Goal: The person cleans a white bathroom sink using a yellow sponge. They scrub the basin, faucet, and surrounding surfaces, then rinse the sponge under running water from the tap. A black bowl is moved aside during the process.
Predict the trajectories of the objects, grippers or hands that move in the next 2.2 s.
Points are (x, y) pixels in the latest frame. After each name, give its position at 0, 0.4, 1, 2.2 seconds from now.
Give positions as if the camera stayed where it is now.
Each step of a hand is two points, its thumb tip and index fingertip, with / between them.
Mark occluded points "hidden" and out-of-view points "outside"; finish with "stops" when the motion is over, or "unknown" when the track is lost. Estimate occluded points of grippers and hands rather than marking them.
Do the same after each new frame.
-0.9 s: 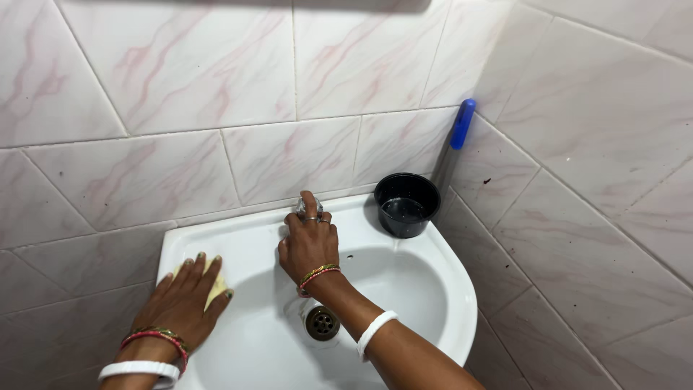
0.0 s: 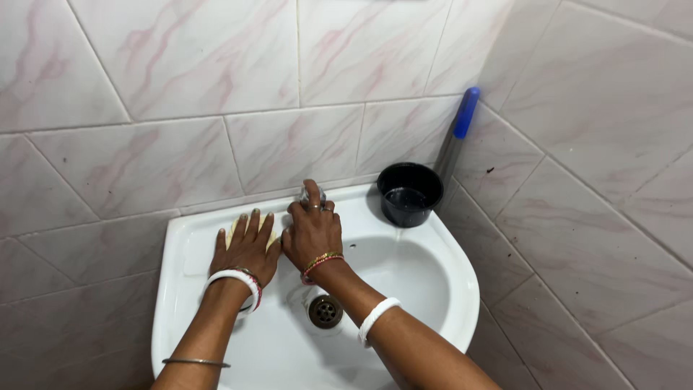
yellow sponge: (249, 233) (252, 238) (282, 232) (311, 249)
left hand: (280, 242)/(271, 213) (223, 254)/(206, 226) (218, 257)/(208, 232) (234, 271)/(243, 240)
right hand: (292, 231)/(296, 214) (283, 223)/(288, 188) (241, 249)/(240, 224) (321, 269)/(285, 259)

